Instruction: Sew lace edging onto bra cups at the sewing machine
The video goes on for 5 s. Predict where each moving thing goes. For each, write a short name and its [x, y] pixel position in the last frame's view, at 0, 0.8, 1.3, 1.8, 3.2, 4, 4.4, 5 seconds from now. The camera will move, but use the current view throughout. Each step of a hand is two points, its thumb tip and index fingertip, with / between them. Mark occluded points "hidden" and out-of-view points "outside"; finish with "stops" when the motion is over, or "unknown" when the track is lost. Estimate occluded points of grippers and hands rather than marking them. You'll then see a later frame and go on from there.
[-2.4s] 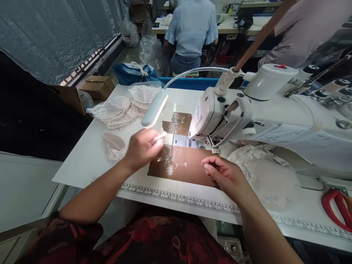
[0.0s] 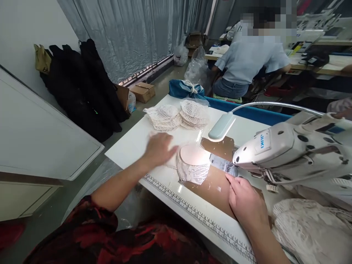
lace-covered bra cup: [193, 163] [193, 163] [193, 163] [161, 147] [158, 146] stops
lace-covered bra cup: [169, 155] [158, 160] [211, 236] [300, 247] [210, 208] [214, 206] [221, 208] [210, 215]
left hand: [178, 147]/[173, 143] [147, 152]/[147, 156] [204, 179]/[205, 180] [174, 176]/[173, 156] [191, 181]/[192, 191] [209, 211]/[208, 190] [202, 209]/[208, 190] [192, 208]/[201, 180]
right hand: [235, 185]/[226, 175] [212, 212]/[214, 184] [225, 218]/[207, 203] [222, 239]/[215, 234] [215, 227]/[213, 192] [214, 207]/[213, 211] [217, 208]/[221, 215] [211, 213]/[212, 213]

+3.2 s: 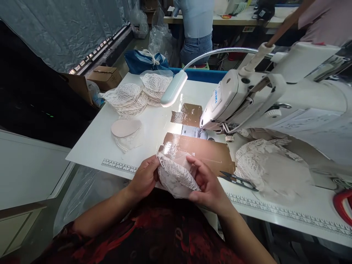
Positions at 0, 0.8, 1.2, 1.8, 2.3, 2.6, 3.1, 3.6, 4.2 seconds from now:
lace-covered bra cup: [177, 175] [180, 172] [186, 171] [178, 180] [175, 180] [176, 181] [179, 182] [171, 150] [181, 140]
left hand: [162, 157]/[165, 165] [180, 177]/[180, 159] [174, 177]/[179, 159] [164, 180]/[168, 152] [178, 180]/[179, 169] [180, 168]/[178, 174] [183, 175]/[184, 173] [163, 130]/[158, 136] [202, 155]/[198, 160]
right hand: [187, 188]/[184, 159] [185, 172]/[186, 175] [187, 171]/[192, 176] [181, 178]/[184, 178] [181, 168]/[185, 176] [183, 167]/[186, 174] [186, 168]/[187, 172] [205, 159]/[203, 156] [206, 150]/[196, 148]

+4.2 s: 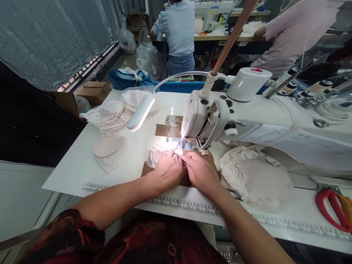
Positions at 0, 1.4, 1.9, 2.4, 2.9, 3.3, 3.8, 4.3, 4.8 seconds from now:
lace-covered bra cup: [165, 154] [168, 141] [166, 141] [171, 177] [172, 172] [167, 165] [169, 163] [170, 162] [169, 159]
left hand: [186, 168]/[181, 175] [179, 149]/[184, 146] [170, 148]/[177, 145] [175, 169]/[180, 163] [175, 161]/[182, 153] [171, 154]/[182, 149] [176, 160]/[173, 163] [173, 163]/[177, 163] [175, 169]/[183, 168]
right hand: [189, 162]/[180, 160] [192, 161]/[182, 152] [190, 160]/[182, 154] [190, 162]/[182, 156] [191, 160]/[183, 152] [190, 159]/[184, 151] [195, 162]/[188, 158] [193, 171]/[185, 172] [193, 172]/[186, 173]

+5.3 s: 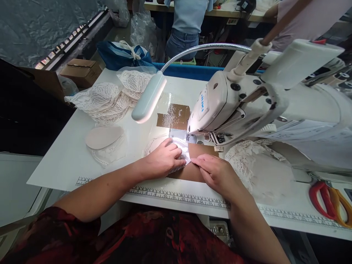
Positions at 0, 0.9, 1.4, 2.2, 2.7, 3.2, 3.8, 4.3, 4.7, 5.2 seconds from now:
lace-covered bra cup: [172, 153] [169, 151] [169, 135] [168, 130] [168, 151] [169, 152] [170, 150] [169, 150] [170, 146] [172, 142]
left hand: [179, 163]/[187, 162] [176, 158]/[185, 152] [176, 145]/[187, 141] [179, 140]/[187, 137] [178, 146]/[176, 145] [184, 147]/[186, 144] [178, 147]/[182, 144] [180, 154]/[186, 146] [181, 150]/[187, 143] [183, 148]/[188, 144]
right hand: [201, 164]/[189, 161] [196, 164]/[188, 162] [194, 154]/[186, 149] [195, 152]/[186, 143] [193, 154]/[184, 146] [193, 155]/[184, 150] [186, 163]/[180, 159] [194, 153]/[186, 144] stops

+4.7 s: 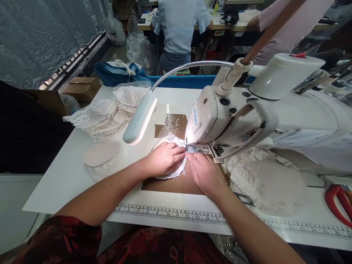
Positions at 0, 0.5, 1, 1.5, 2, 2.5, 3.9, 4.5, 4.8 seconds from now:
lace-covered bra cup: [170, 158] [171, 153] [171, 150] [169, 147] [170, 146] [170, 146] [171, 146] [170, 143] [169, 138]
left hand: [181, 161]/[186, 154] [182, 159]/[187, 154] [183, 157]/[187, 151] [179, 164]/[185, 157] [180, 162]/[187, 156] [182, 164]/[186, 159] [180, 165]/[183, 162] [182, 161]/[186, 158] [179, 154]/[183, 148]

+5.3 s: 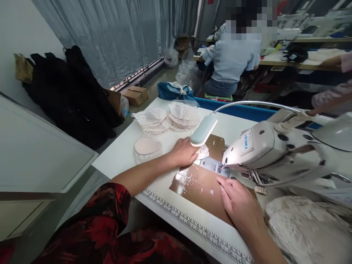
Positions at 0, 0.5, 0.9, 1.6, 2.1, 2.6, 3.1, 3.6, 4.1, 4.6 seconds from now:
lace-covered bra cup: [148, 150] [175, 174] [203, 200] [201, 195] [199, 184] [200, 179] [199, 178] [199, 173] stops
lace-covered bra cup: [197, 151] [189, 146] stops
right hand: [223, 186]/[217, 178] [222, 187]/[216, 179] [222, 195]/[215, 193] [219, 188]/[217, 180] [219, 184]/[217, 173] [231, 184]/[223, 177] [227, 188]/[216, 178] [227, 186]/[218, 174] stops

